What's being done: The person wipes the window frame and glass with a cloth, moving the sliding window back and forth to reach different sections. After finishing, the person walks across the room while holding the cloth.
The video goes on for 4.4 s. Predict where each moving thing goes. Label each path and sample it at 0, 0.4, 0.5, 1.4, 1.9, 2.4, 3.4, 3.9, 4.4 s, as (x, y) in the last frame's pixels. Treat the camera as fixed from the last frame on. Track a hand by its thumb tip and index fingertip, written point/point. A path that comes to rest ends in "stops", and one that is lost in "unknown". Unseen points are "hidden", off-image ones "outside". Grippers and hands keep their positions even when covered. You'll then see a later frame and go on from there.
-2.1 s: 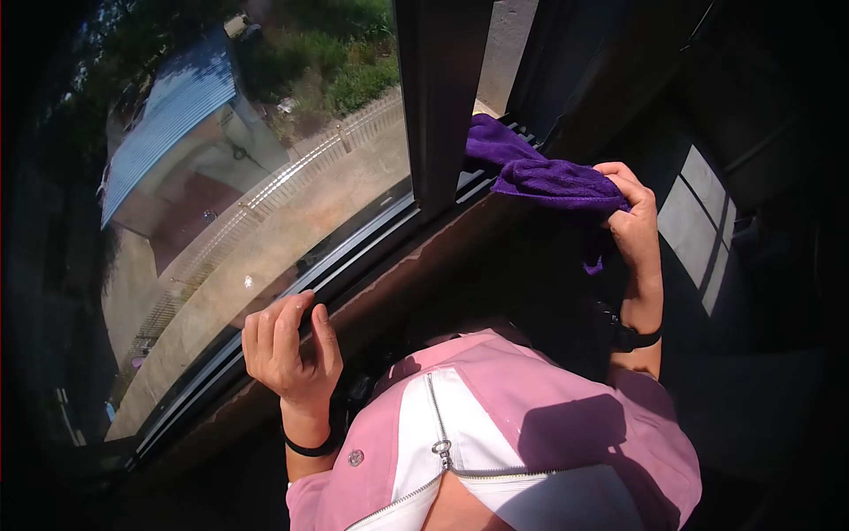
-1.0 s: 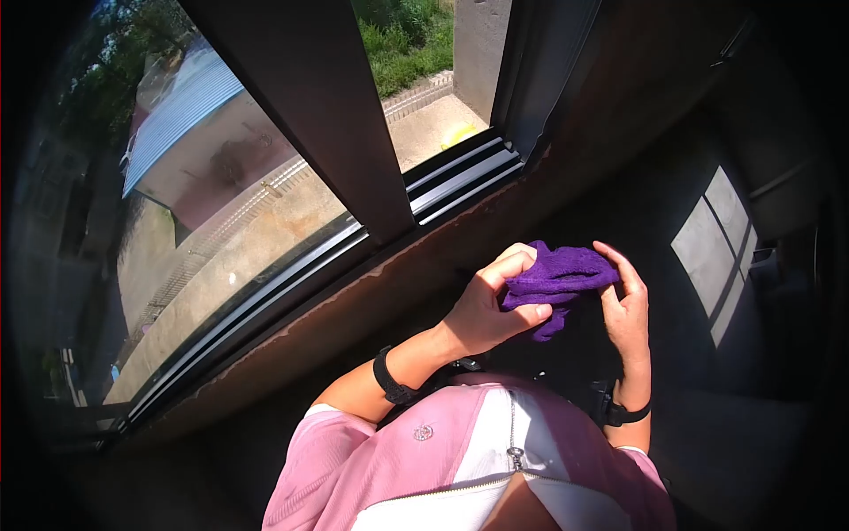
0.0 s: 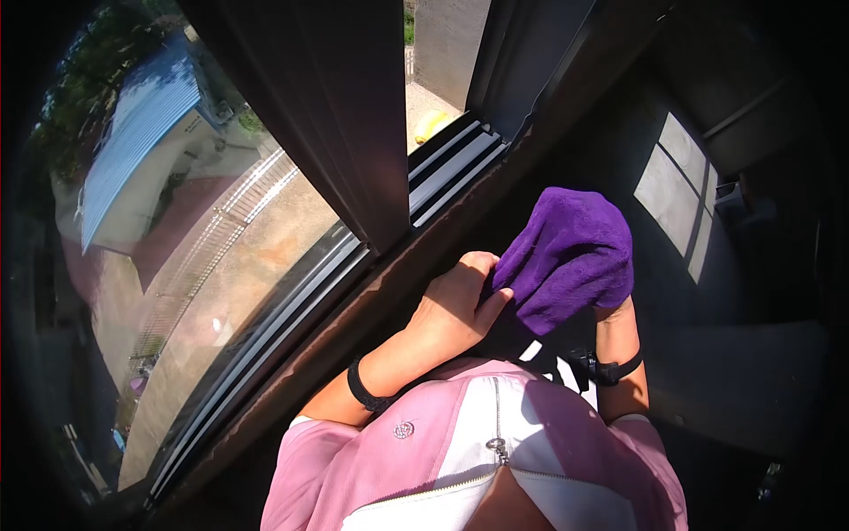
purple cloth: (568, 255) (489, 197) (486, 188) (481, 189) (492, 178) (478, 193) (472, 167) (474, 167) (474, 127)
left hand: (500, 285)/(496, 266) (361, 335)/(348, 322) (350, 316)/(341, 302) (347, 302)/(356, 282) (344, 304)/(355, 283) stops
right hand: (578, 250)/(568, 212) (469, 208)/(471, 170) (457, 199)/(462, 173) (445, 207)/(449, 193) (464, 195)/(469, 176) (459, 211)/(449, 189) (448, 191)/(452, 180) (465, 193)/(452, 180) (448, 157)/(458, 159)

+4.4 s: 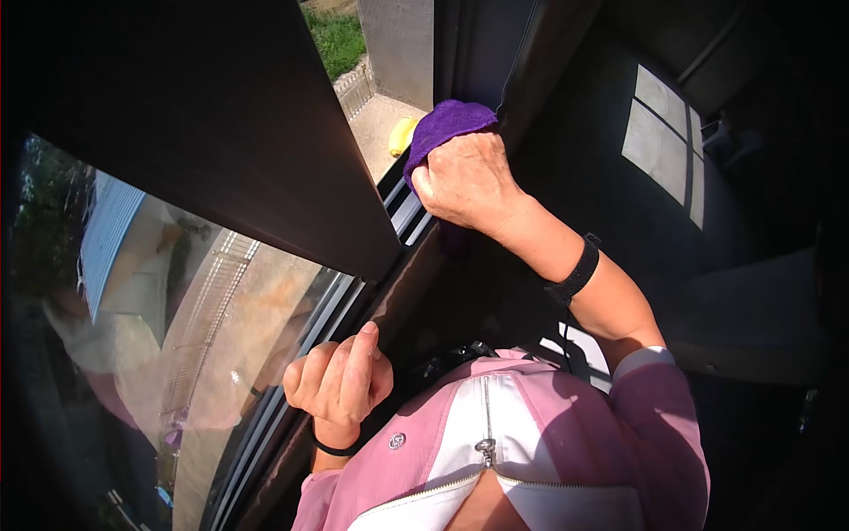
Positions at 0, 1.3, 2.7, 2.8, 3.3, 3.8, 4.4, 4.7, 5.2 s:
purple cloth: (447, 130) (424, 152) (554, 215) (514, 241) (446, 265) (470, 111) outside (442, 107) (421, 127)
left hand: (348, 341)/(363, 320) (353, 339)/(367, 313) (523, 276)/(527, 249) (540, 263)/(542, 238) (489, 238)/(472, 194) (522, 100)/(487, 58) outside (470, 64)/(464, 51) (456, 74)/(438, 62)
right hand: (427, 168)/(438, 168) (412, 202)/(427, 201) (581, 230)/(530, 197) (519, 296)/(494, 240) (613, 201)/(603, 174) (596, 143)/(582, 133) (576, 59)/(562, 47) (573, 17)/(556, 2) (575, 12)/outside

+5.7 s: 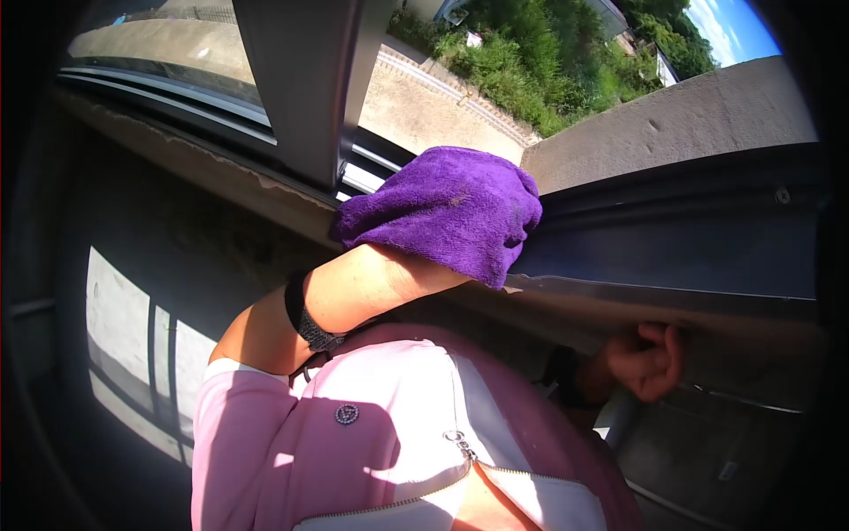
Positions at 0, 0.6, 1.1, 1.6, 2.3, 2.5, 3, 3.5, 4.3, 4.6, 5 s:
purple cloth: (448, 212) (450, 216) (488, 186) (457, 193) (453, 202) (448, 200) hidden hidden (436, 223) (430, 226) (413, 190)
left hand: (512, 239)/(520, 220) (518, 247)/(533, 228) (558, 219)/(569, 202) (517, 243)/(541, 215) (500, 229)/(516, 205) (490, 227)/(506, 206) unknown

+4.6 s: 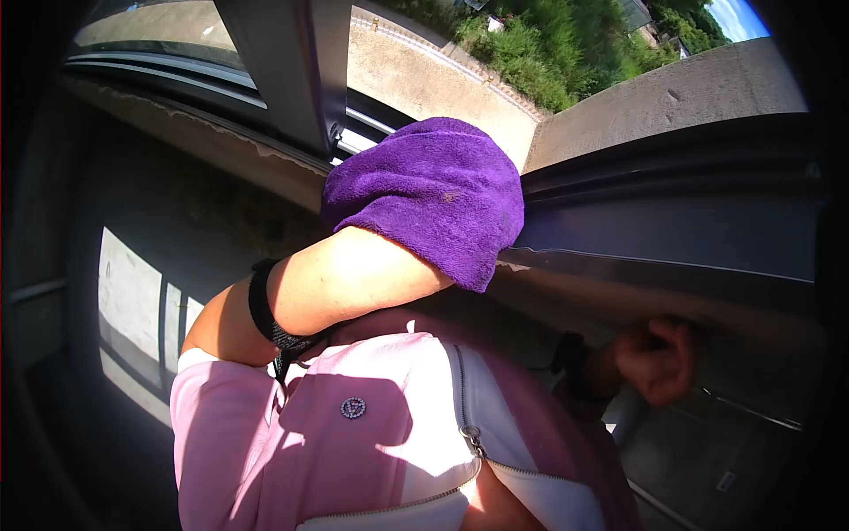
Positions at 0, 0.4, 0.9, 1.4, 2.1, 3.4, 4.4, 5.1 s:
purple cloth: (431, 196) (411, 156) (432, 204) (427, 198) (192, 183) (232, 172) (181, 184) (206, 176)
dark-framed sliding window pane: (212, 40) (212, 40) (212, 40) (212, 40) (212, 40) (212, 5) outside (282, 33)
left hand: (470, 231)/(493, 213) (471, 194)/(488, 176) (496, 224)/(498, 210) (474, 230)/(479, 203) (243, 165)/(231, 133) (292, 150)/(273, 147) (200, 185)/(213, 165) (232, 171)/(237, 152)
right hand: (673, 365)/(677, 334) (671, 365)/(681, 331) (671, 366)/(677, 336) (657, 369)/(684, 326) (660, 363)/(671, 326) (675, 339)/(683, 306) (319, 144)/(292, 108) (382, 168)/(313, 131)

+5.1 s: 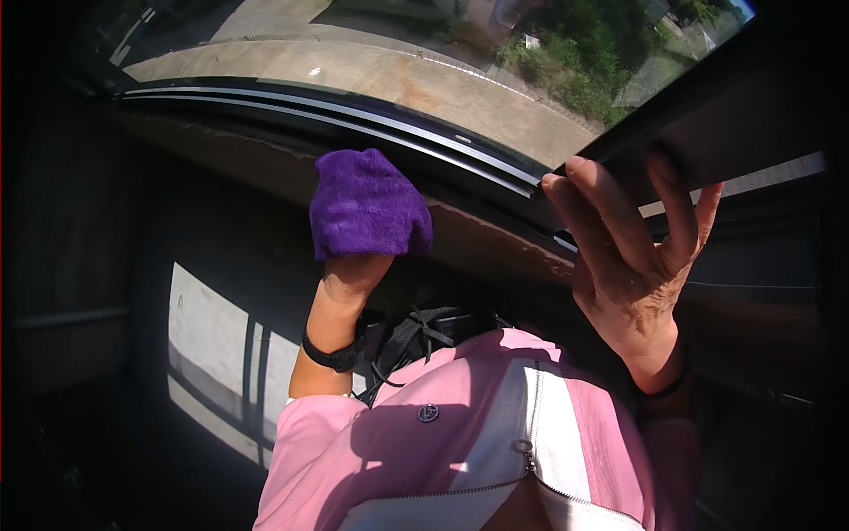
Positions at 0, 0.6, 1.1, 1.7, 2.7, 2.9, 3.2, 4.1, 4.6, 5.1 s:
purple cloth: (369, 207) (347, 170) (313, 162) (293, 154) (333, 172) (320, 166) (311, 162) (321, 183) (400, 202) (408, 218)
dark-framed sliding window pane: (511, 80) (459, 4) (365, 8) (255, 14) outside outside outside outside outside outside
left hand: (399, 203)/(405, 184) (383, 168)/(385, 145) (341, 157)/(334, 128) (319, 149)/(312, 123) (346, 173)/(353, 151) (341, 163)/(347, 143) (344, 156)/(346, 145) (372, 179)/(368, 146) (443, 208)/(461, 181) (466, 197)/(465, 171)
right hand: (578, 203)/(540, 172) (554, 148)/(516, 128) (463, 109)/(409, 92) (421, 135)/(371, 108) (466, 126)/(409, 97) (502, 145)/(466, 113) (549, 147)/(570, 99) (597, 111)/(687, 86) (562, 97)/(616, 52) (409, 28)/outside

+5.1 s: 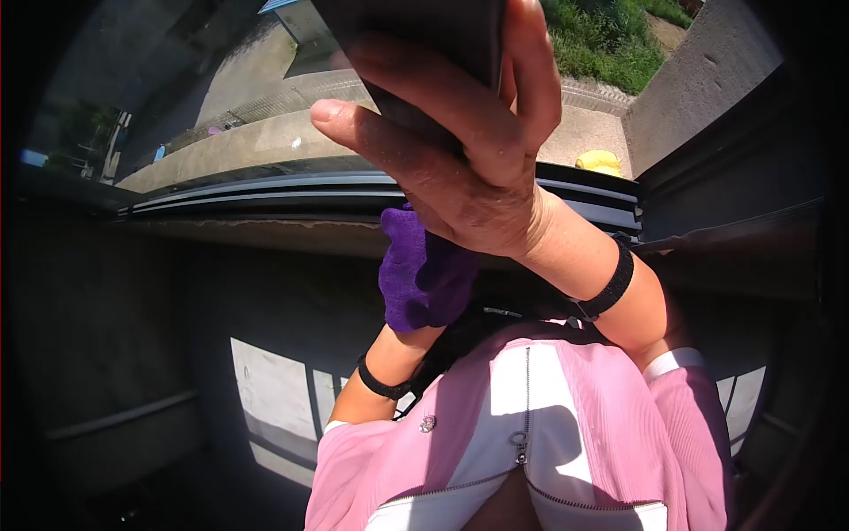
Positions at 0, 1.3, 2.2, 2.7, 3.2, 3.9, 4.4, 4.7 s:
purple cloth: (424, 272) (329, 253) (280, 269) (283, 275) (251, 337) (407, 217) (486, 227) (334, 215)
dark-framed sliding window pane: (292, 93) (158, 175) (157, 201) (157, 147) stops
left hand: (471, 235)/(463, 211) (356, 231)/(345, 212) (289, 256)/(285, 242) (297, 269)/(285, 249) (260, 312)/(249, 298) (457, 234)/(461, 190) (527, 245)/(530, 198) (365, 210)/(358, 184)
right hand: (349, 127)/(324, 109) (272, 171)/(207, 165) (307, 215)/(312, 213) (307, 186)/(313, 184) (309, 264)/(285, 254) (610, 285)/(623, 281) (749, 291)/(753, 271) (753, 295)/(764, 288)

